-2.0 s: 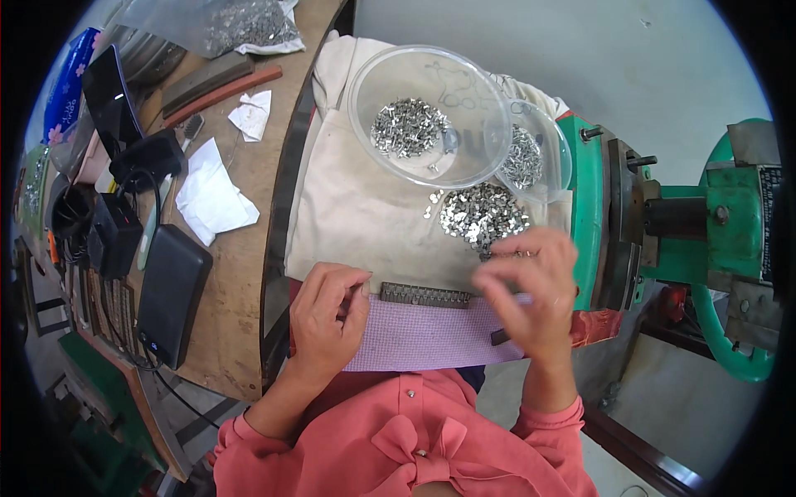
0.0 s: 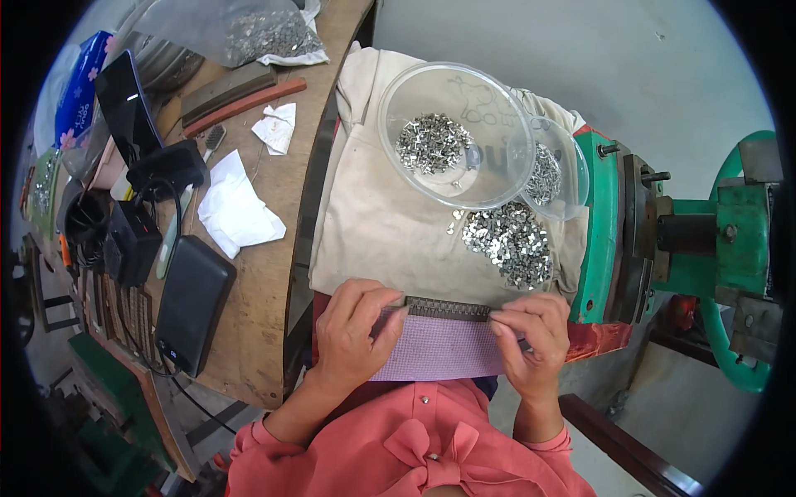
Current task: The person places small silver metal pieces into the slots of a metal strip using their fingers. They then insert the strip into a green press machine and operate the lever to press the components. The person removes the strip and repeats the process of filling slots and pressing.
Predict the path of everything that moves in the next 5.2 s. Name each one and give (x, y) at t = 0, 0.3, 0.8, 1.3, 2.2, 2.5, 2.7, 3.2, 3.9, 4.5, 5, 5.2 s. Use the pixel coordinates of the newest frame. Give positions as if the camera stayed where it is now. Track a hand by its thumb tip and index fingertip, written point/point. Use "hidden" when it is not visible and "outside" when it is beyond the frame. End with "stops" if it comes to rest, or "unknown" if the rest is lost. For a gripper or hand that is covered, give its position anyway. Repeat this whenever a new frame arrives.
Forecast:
right hand: (489, 326)/(497, 318) (502, 347)/(509, 343) (532, 343)/(548, 328) (527, 345)/(549, 324) (528, 350)/(549, 325) (524, 354)/(545, 328) (524, 353)/(545, 327) (525, 350)/(540, 329) (523, 351)/(538, 332) (525, 348)/(539, 333) (509, 338)/(520, 329) (464, 328)/(471, 320)

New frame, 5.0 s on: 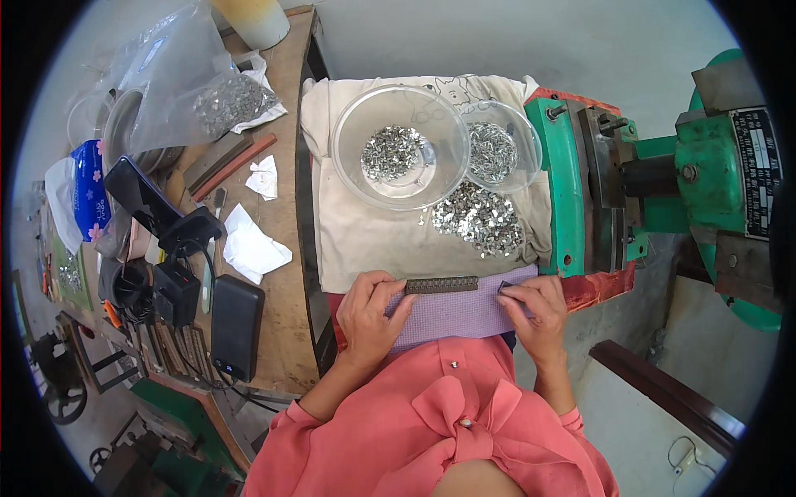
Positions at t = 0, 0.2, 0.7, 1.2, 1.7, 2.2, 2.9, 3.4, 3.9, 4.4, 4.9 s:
slotted dark metal strip: (442, 286) (440, 286) (420, 285) (419, 285) (442, 286) (436, 287) (420, 287) (417, 287) (443, 286) stops
right hand: (501, 300)/(508, 291) (453, 299)/(456, 292) (425, 298)/(423, 290) (424, 295)/(423, 288) (441, 266)/(440, 267) (437, 264)/(433, 257) (426, 295)/(426, 286) (422, 295)/(421, 289) (472, 293)/(474, 284) (517, 298)/(521, 290) (518, 311)/(531, 290)

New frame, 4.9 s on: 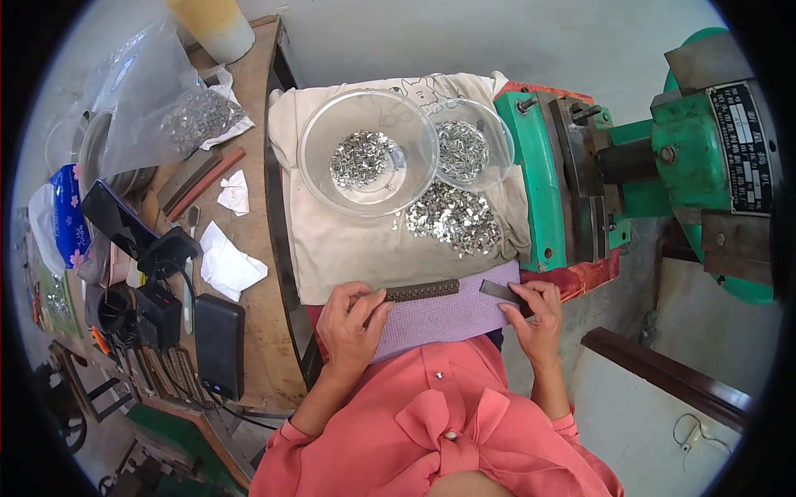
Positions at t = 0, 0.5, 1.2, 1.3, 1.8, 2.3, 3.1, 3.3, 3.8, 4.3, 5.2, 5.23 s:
slotted dark metal strip: (422, 291) (419, 290) (418, 292) (418, 291) (418, 289) (414, 288) (413, 286) (415, 289) (421, 301) (598, 264) (590, 294) (589, 296)
plain flat metal bar: (504, 293) (508, 294) (507, 294) (507, 293) (482, 297) (421, 297) (423, 293) (422, 292) (434, 308) (610, 265) (598, 293) (597, 295)
left hand: (386, 307)/(379, 293) (383, 307)/(376, 293) (382, 307)/(375, 295) (382, 307)/(375, 295) (382, 307)/(374, 292) (377, 297)/(369, 302) (384, 302)/(373, 297) (384, 306)/(372, 298) (386, 312)/(389, 298) (586, 235)/(593, 228) (588, 254)/(588, 250) (587, 257)/(587, 252)
right hand: (503, 308)/(514, 286) (513, 308)/(519, 288) (509, 306)/(517, 291) (508, 306)/(516, 291) (485, 309)/(492, 294) (441, 306)/(440, 288) (443, 302)/(449, 277) (442, 301)/(450, 280) (449, 308)/(453, 292) (589, 283)/(606, 279) (577, 304)/(592, 302) (577, 306)/(591, 304)

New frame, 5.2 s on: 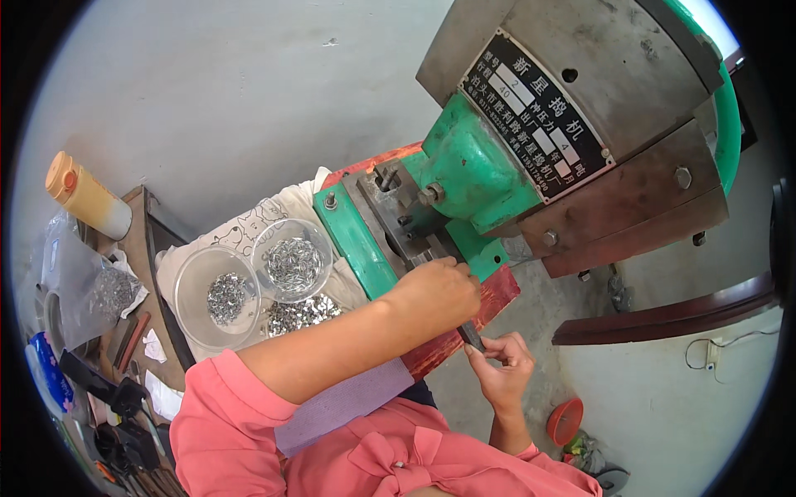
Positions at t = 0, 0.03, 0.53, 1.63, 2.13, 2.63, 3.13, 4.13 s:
plain flat metal bar: (471, 334) (472, 336) (474, 340) (439, 282) (438, 279) (438, 285) (438, 282) (435, 265)
sliding steel die block: (429, 255) (429, 255) (429, 255) (429, 255) (429, 255) (429, 255) (436, 283) (434, 266)
green press handwheel: (725, 112) (725, 112) (725, 112) (725, 112) (725, 112) (725, 112) (725, 112) (735, 146)
left hand: (446, 304)/(446, 299) (447, 306)/(446, 301) (456, 311)/(454, 304) (419, 321)/(442, 291) (420, 322)/(441, 291) (453, 328)/(412, 253) (452, 318)/(414, 250) (428, 298)/(401, 238)
right hand: (467, 347)/(480, 339) (467, 349)/(481, 341) (473, 354)/(485, 348) (457, 272)/(454, 263) (455, 264)/(453, 267) (455, 262)/(451, 267) (458, 261)/(451, 264) (719, 157)/(715, 152)

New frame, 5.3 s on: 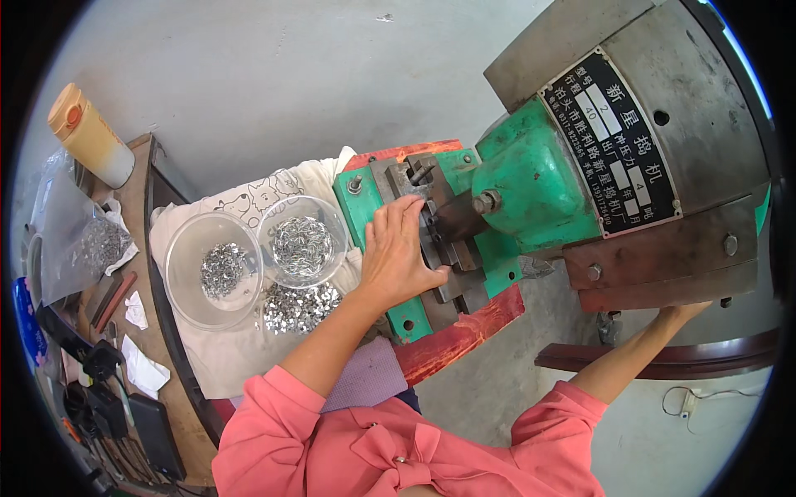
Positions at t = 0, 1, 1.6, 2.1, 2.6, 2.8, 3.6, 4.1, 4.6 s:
slotted dark metal strip: hidden hidden hidden hidden hidden hidden (460, 292) (466, 288) (417, 378)
plain flat metal bar: hidden hidden (445, 274) (451, 289) (445, 288) (445, 288) (459, 289) (463, 287) (416, 376)
sliding steel die block: (442, 242) (439, 242) (447, 275) (455, 289) stops
left hand: (438, 269)/(420, 200) (436, 270)/(419, 201) (435, 308)/(424, 240) (434, 321)/(425, 253) (429, 337)/(415, 260) (434, 330)/(420, 253) (440, 325)/(437, 285) (429, 366)/(435, 347) (362, 392)/(355, 346)
right hand: (712, 258)/(715, 251) (697, 258)/(700, 247) (741, 205)/(737, 196) (686, 272)/(694, 266) (501, 276)/(495, 273) (474, 268)/(466, 275) (454, 327)/(474, 329) (471, 325)/(475, 315) (438, 390)/(435, 380)

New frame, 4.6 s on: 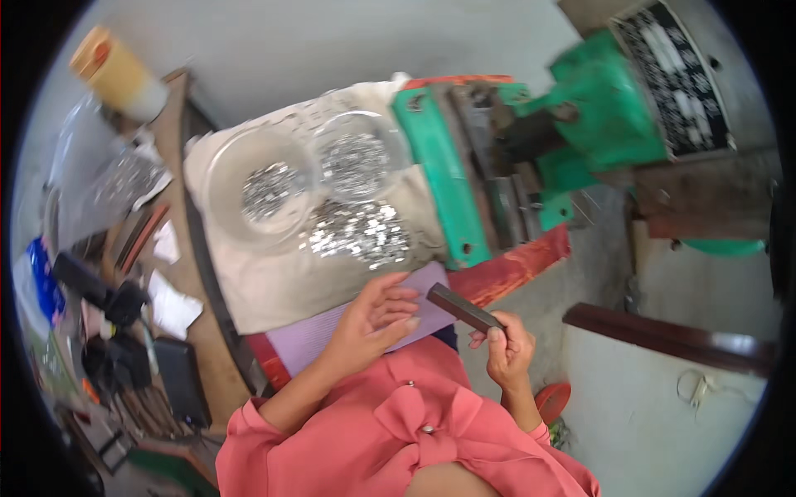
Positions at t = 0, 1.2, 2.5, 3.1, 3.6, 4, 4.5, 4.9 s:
slotted dark metal strip: (464, 311) (339, 299) (301, 288) (261, 206) (371, 331) (353, 322) (359, 321) (359, 321)
plain flat metal bar: (465, 307) (359, 314) (370, 320) (409, 309) (415, 296) (423, 281) stops
left hand: (408, 323)/(402, 274) (340, 327)/(325, 292) (266, 298)/(293, 289) (241, 241)/(251, 218) (344, 329)/(358, 335) (320, 328)/(315, 318) (321, 278)/(314, 261) (325, 267)/(320, 258)
right hand: (484, 325)/(481, 314) (396, 319)/(389, 304) (375, 323)/(364, 298) (426, 318)/(420, 302) (418, 302)/(417, 292) (364, 302)/(361, 293) (376, 279)/(375, 272) (376, 212)/(373, 202)

